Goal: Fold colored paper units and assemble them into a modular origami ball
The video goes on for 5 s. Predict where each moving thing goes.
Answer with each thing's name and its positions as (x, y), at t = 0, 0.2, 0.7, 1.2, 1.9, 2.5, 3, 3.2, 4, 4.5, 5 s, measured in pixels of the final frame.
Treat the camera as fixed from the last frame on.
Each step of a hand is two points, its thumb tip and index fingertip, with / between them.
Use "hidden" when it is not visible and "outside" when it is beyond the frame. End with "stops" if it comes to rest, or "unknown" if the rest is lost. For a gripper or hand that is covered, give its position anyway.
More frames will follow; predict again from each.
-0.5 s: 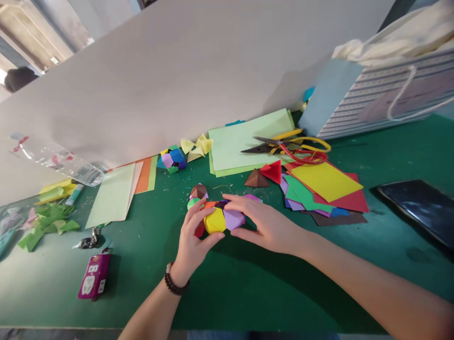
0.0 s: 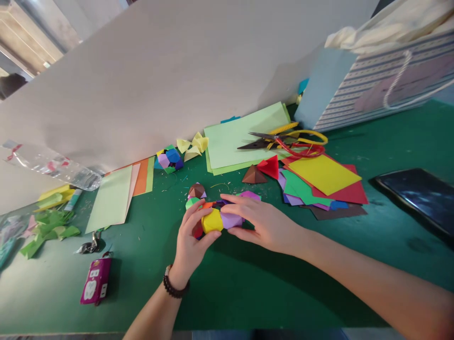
partly assembled multicolored origami ball: (218, 218) (217, 218) (216, 223) (215, 227) (215, 228) stops
left hand: (218, 232)/(212, 211) (216, 230)/(211, 212) (215, 232)/(212, 215) (211, 230)/(215, 222) (216, 229)/(221, 226) (216, 232)/(220, 232) (207, 246)/(200, 213) (200, 233)/(207, 226) (208, 242)/(205, 219) (207, 242)/(211, 229) (203, 231)/(199, 208)
right hand: (232, 228)/(221, 214) (231, 227)/(220, 214) (229, 231)/(215, 214) (226, 232)/(214, 222) (225, 234)/(217, 224) (225, 237)/(217, 228) (226, 242)/(218, 229) (227, 242)/(219, 233) (228, 252)/(215, 217) (228, 250)/(215, 229) (225, 243)/(214, 211)

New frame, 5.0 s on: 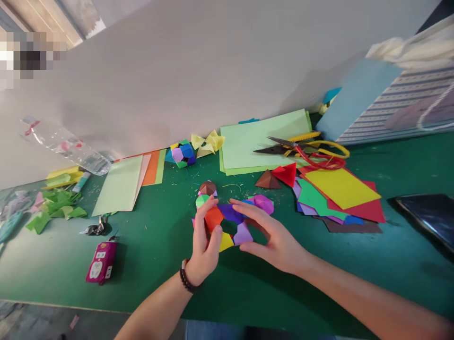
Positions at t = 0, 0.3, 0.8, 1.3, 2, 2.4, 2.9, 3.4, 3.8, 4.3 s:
partly assembled multicolored origami ball: (228, 228) (243, 244) (245, 256) stops
left hand: (218, 226)/(215, 204) (236, 242)/(237, 218) (231, 246)/(228, 230) (237, 247)/(234, 233) (238, 246)/(233, 235) (237, 246)/(232, 235) (238, 246)/(234, 237) (238, 246)/(234, 238) (237, 248)/(233, 238) (231, 247)/(234, 233)
right hand: (239, 241)/(231, 208) (253, 236)/(243, 219) (254, 241)/(245, 232) (253, 242)/(249, 233) (253, 243)/(247, 232) (251, 243)/(249, 231) (250, 244)/(249, 233) (250, 244)/(249, 233) (251, 244)/(249, 233) (254, 242)/(249, 231)

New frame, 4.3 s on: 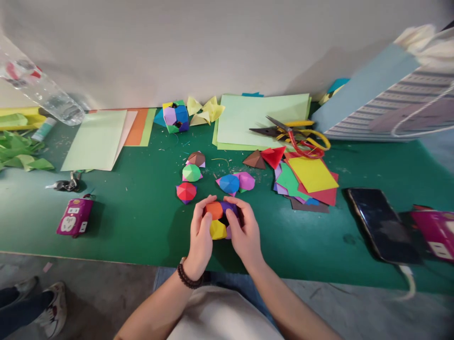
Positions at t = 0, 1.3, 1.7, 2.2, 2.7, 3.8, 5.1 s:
left hand: (209, 212)/(214, 201) (219, 240)/(220, 223) (218, 232)/(222, 222) (218, 231)/(223, 222) (217, 232)/(214, 217) (217, 232)/(215, 222) (220, 233)/(220, 217)
right hand: (230, 210)/(227, 200) (237, 236)/(230, 219) (234, 229)/(227, 219) (234, 231)/(226, 219) (221, 206)/(222, 210) (232, 218)/(238, 223) (255, 198)/(246, 195)

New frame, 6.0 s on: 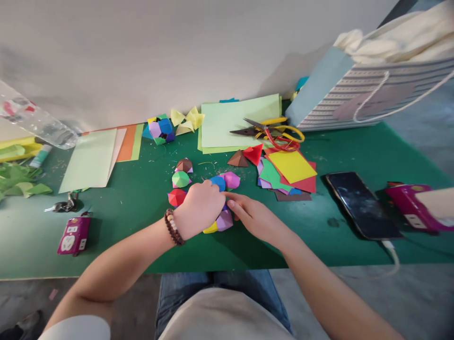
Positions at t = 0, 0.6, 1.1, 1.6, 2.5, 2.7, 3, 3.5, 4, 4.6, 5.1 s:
partly assembled multicolored origami ball: (219, 218) (220, 221) (219, 219) (217, 216) (208, 224) (207, 225) (208, 225) (203, 218) (162, 210) (153, 202) (165, 177)
red folded paper unit: (177, 197) (177, 197) (177, 197) (177, 197) (177, 197) (177, 197) (177, 197) (177, 197) (177, 200) (178, 203) (198, 218)
left hand: (212, 203)/(214, 207) (217, 203)/(217, 216) (217, 206)/(218, 211) (197, 207)/(197, 204) (203, 241)/(197, 215) (203, 243)/(195, 212) (206, 245)/(195, 209) (177, 218)/(180, 201) (138, 200)/(158, 188) (132, 196)/(146, 186) (153, 170)/(158, 162)
right hand: (227, 201)/(220, 197) (229, 197)/(221, 208) (234, 198)/(223, 199) (234, 204)/(224, 203) (224, 235)/(216, 217) (224, 235)/(214, 215) (223, 237)/(217, 209) (213, 231)/(210, 200) (193, 198)/(188, 173) (181, 212)/(174, 205) (204, 227)/(193, 210)

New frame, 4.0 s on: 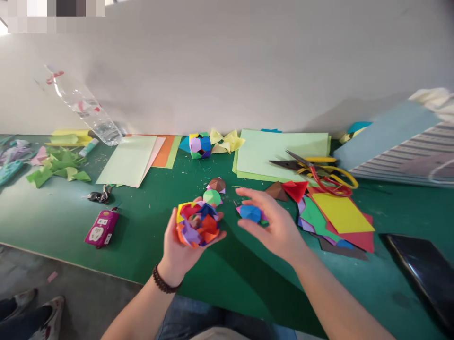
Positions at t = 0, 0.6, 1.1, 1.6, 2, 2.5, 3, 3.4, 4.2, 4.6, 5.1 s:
partly assembled multicolored origami ball: (198, 223) (190, 212) (210, 191) (234, 209) (235, 210) (236, 213) (238, 216) (239, 216) (240, 218) (245, 221) (246, 225)
red folded paper unit: (208, 215) (207, 219) (234, 242) (265, 213) (265, 217) (267, 219) (261, 219) (262, 221) (261, 218) (264, 212) (261, 211)
left hand: (177, 207)/(197, 200) (172, 201)/(183, 194) (202, 182)/(203, 174) (234, 209)/(230, 190) (234, 211)/(232, 192) (235, 214)/(236, 194) (237, 216)/(239, 198) (240, 220)/(240, 198) (238, 217)/(239, 199) (232, 212)/(241, 201) (239, 220)/(240, 202)
right hand: (236, 220)/(235, 192) (209, 229)/(203, 219) (238, 253)/(229, 232) (264, 223)/(261, 204) (266, 228)/(257, 211) (269, 231)/(258, 216) (261, 231)/(253, 213) (258, 234)/(252, 211) (255, 230)/(251, 206) (260, 222)/(257, 204) (259, 216)/(254, 205)

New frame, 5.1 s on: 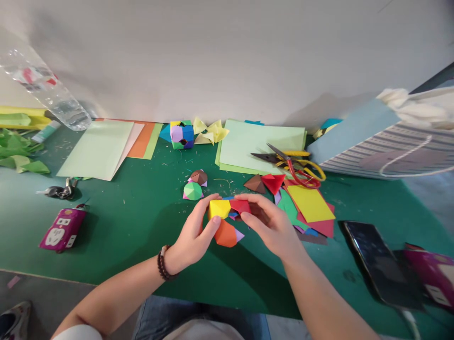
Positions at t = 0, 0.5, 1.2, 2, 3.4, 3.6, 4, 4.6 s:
partly assembled multicolored origami ball: (226, 222) (218, 228) (217, 231) (212, 228) (206, 217) stops
red folded paper unit: (240, 207) (232, 213) (228, 216) (222, 207) (214, 202) (214, 202) (213, 200) (211, 198)
blue folded paper unit: (231, 200) (231, 200) (231, 200) (231, 200) (238, 226) (235, 225) (231, 225) (228, 221)
left hand: (218, 217)/(220, 198) (214, 226)/(216, 208) (230, 274)/(220, 205) (198, 225)/(215, 202) (222, 251)/(210, 198) (223, 251)/(210, 198) (223, 248)/(207, 197) (223, 244)/(204, 196)
right hand: (238, 212)/(234, 201) (227, 216)/(223, 208) (224, 217)/(221, 207) (266, 196)/(252, 191) (233, 240)/(234, 218) (231, 239)/(233, 217) (226, 238)/(228, 214) (223, 234)/(225, 213)

